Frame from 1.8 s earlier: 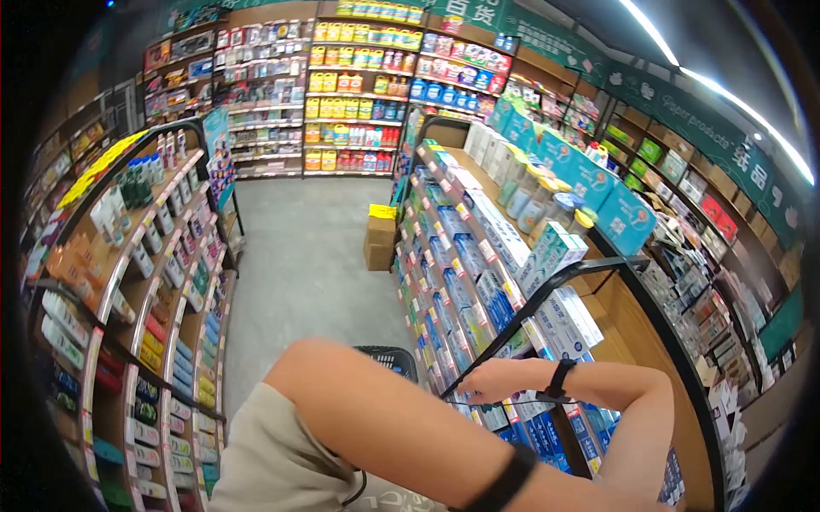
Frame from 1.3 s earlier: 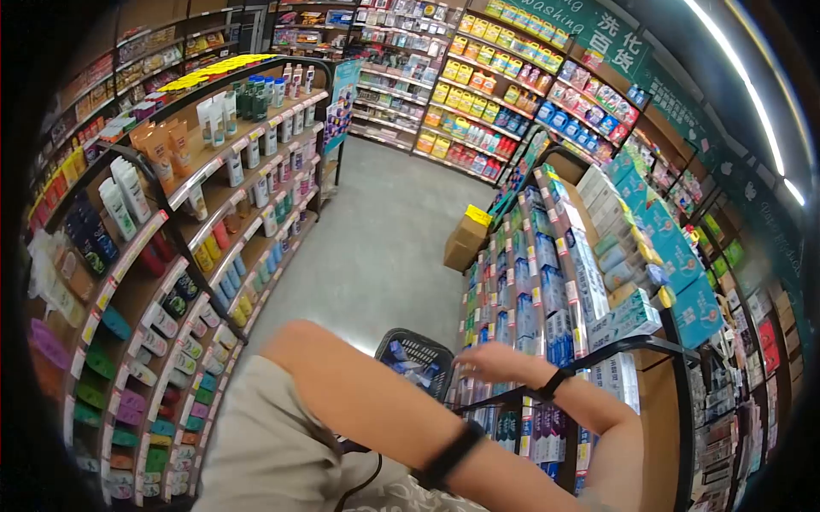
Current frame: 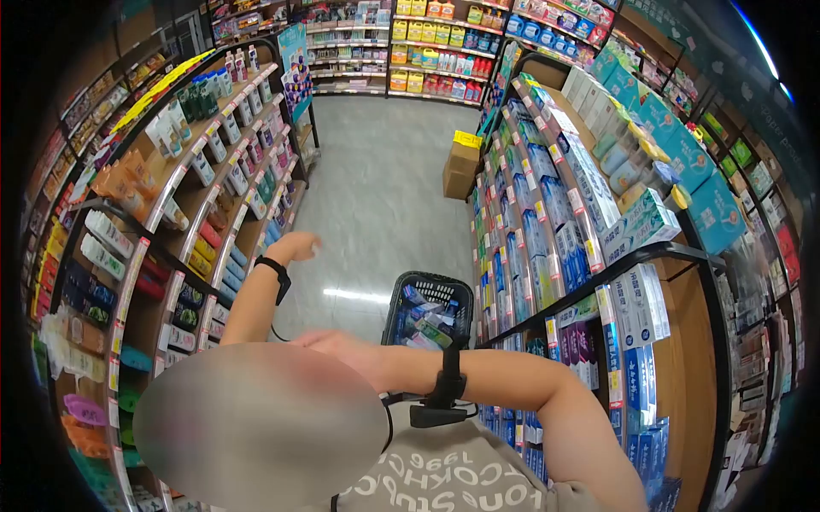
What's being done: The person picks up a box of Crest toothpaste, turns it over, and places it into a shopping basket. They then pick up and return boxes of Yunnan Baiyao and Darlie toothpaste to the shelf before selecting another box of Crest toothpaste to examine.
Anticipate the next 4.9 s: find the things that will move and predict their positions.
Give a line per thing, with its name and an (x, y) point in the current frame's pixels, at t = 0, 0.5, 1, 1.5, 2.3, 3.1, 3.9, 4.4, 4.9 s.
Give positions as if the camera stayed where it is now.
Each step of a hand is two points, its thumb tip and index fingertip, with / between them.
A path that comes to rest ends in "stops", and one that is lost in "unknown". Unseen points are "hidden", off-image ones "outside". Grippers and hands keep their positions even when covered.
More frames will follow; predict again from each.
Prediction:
green and blue Darlie toothpaste box: (424, 342) (424, 342) (424, 342) (424, 342) (424, 342) (427, 350) (436, 341) (433, 305) (383, 342)
left hand: (312, 253)/(320, 246) (379, 263)/(388, 256) (358, 198)/(358, 189) (396, 51)/(399, 53) (306, 408)/(305, 409) (342, 474)/(343, 482) (323, 397)/(322, 399) (329, 308)/(337, 306) (333, 327)/(357, 311)
right hand: (295, 382)/(293, 381) outside/(201, 505) outside outside (459, 363)/(461, 362) (445, 366)/(446, 365) (449, 348)/(458, 348) (463, 332)/(460, 326) (422, 392)/(432, 369)

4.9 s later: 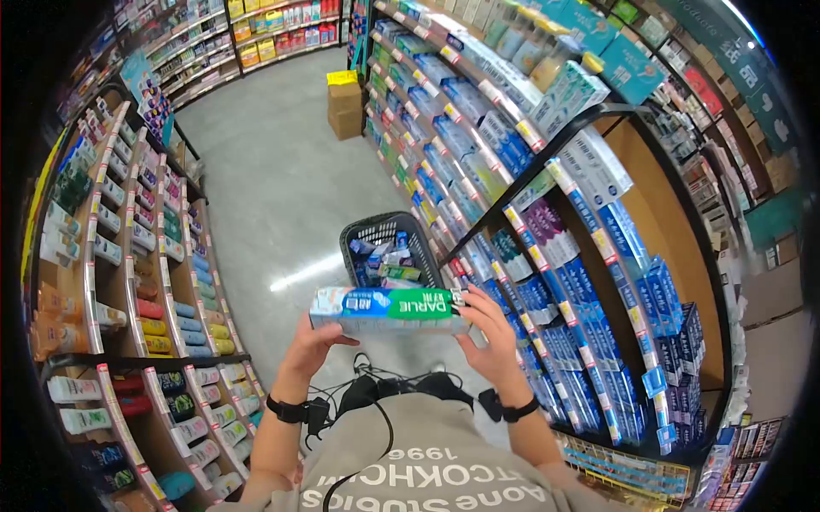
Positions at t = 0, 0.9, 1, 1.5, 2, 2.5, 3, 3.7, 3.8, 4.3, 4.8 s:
green and blue Darlie toothpaste box: (388, 308) (595, 417) (607, 424) (560, 450) (551, 441) (550, 442) (524, 437) (404, 365) (382, 355) (297, 321) (239, 259)
left hand: (338, 325)/(345, 293) (562, 448)/(577, 409) (566, 463)/(591, 425) (585, 428)/(591, 404) (550, 401)/(551, 394) (539, 418)/(538, 410) (505, 423)/(501, 416) (347, 335)/(353, 339) (322, 324)/(329, 328) (238, 301)/(248, 305) (188, 246)/(195, 250)
right hand: (458, 334)/(461, 308) (592, 434)/(585, 415) (598, 440)/(591, 422) (548, 490)/(553, 458) (564, 484)/(580, 452) (579, 466)/(583, 443) (546, 461)/(569, 423) (432, 392)/(465, 344) (408, 382)/(440, 333) (323, 342)/(344, 290) (253, 268)/(272, 224)

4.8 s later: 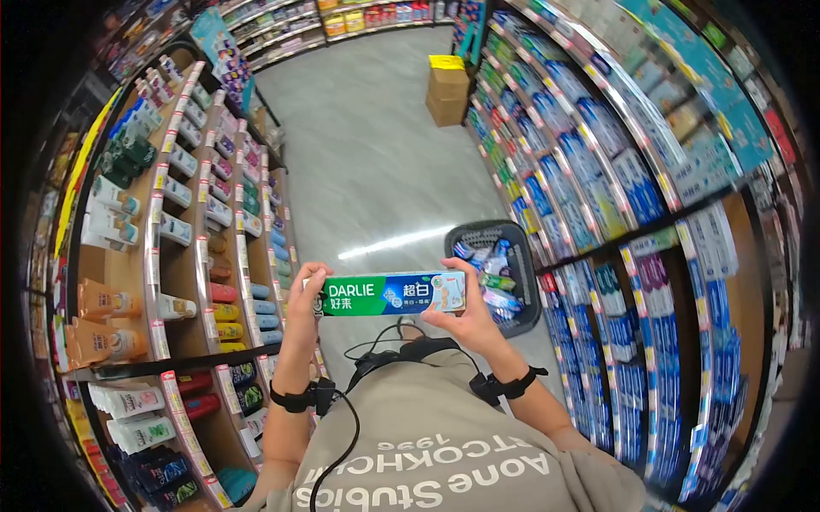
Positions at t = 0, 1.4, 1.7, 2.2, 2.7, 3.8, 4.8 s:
green and blue Darlie toothpaste box: (389, 294) (441, 129) (411, 105) (370, 58) (342, 50) (415, 24) (514, 38)
left hand: (321, 273)/(328, 276) (382, 122)/(386, 104) (358, 118)/(370, 88) (331, 70)/(344, 50) (309, 67)/(321, 48) (384, 28)/(387, 21) (490, 25)/(500, 20)
right hand: (423, 319)/(443, 263) (466, 158)/(497, 134) (434, 126)/(471, 105) (381, 69)/(419, 55) (349, 54)/(380, 38) (426, 29)/(448, 27) (520, 52)/(539, 63)

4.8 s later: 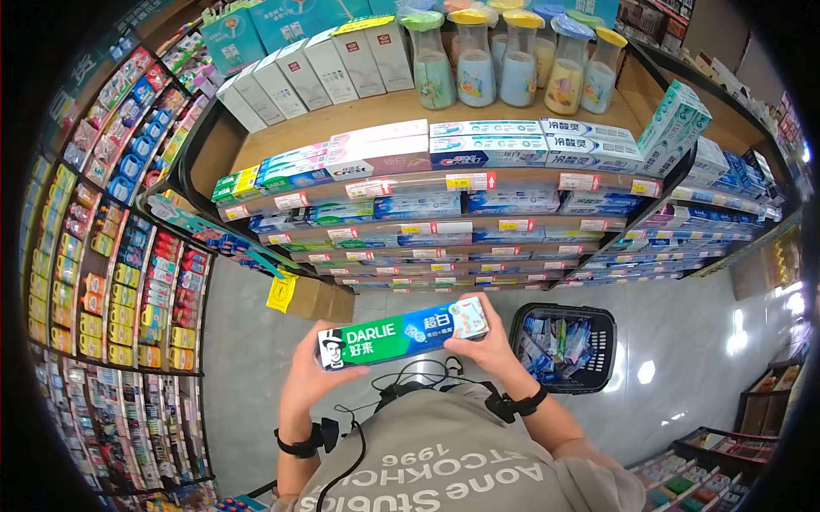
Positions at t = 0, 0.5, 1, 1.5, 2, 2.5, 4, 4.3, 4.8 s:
green and blue Darlie toothpaste box: (402, 333) (369, 356) (334, 386) (366, 365) (372, 349) (337, 282) (302, 155) stops
left hand: (370, 372)/(348, 336) (333, 384)/(264, 345) (323, 421)/(233, 387) (338, 399)/(278, 367) (338, 384)/(281, 350) (313, 317)/(271, 279) (277, 173)/(271, 149) stops
right hand: (443, 343)/(458, 305) (419, 366)/(435, 300) (388, 374)/(390, 315) (419, 365)/(431, 313) (423, 353)/(438, 300) (389, 298)/(397, 242) (341, 165)/(343, 129) stops

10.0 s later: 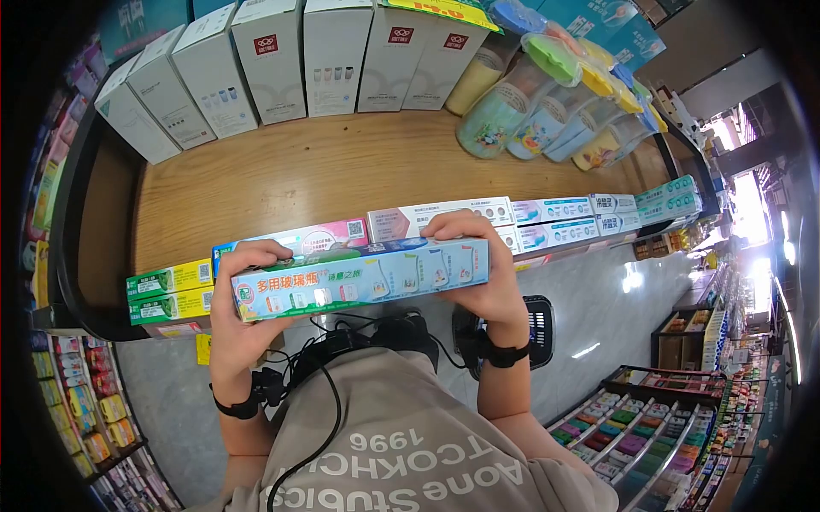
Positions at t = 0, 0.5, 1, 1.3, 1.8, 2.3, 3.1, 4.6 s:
green and blue Darlie toothpaste box: (363, 278) (361, 279) (363, 279) (362, 279) (361, 279) (357, 272) (383, 261) (448, 325)
left hand: (306, 313)/(270, 261) (306, 314)/(271, 262) (307, 315)/(272, 261) (305, 313)/(271, 261) (306, 316)/(272, 263) (304, 309)/(270, 256) (288, 338)/(226, 226) (286, 405)/(269, 360)
right hand: (427, 293)/(439, 238) (426, 293)/(439, 237) (428, 293)/(439, 238) (427, 293)/(440, 237) (426, 292)/(439, 237) (426, 290)/(437, 234) (449, 293)/(479, 241) (520, 339)/(518, 303)

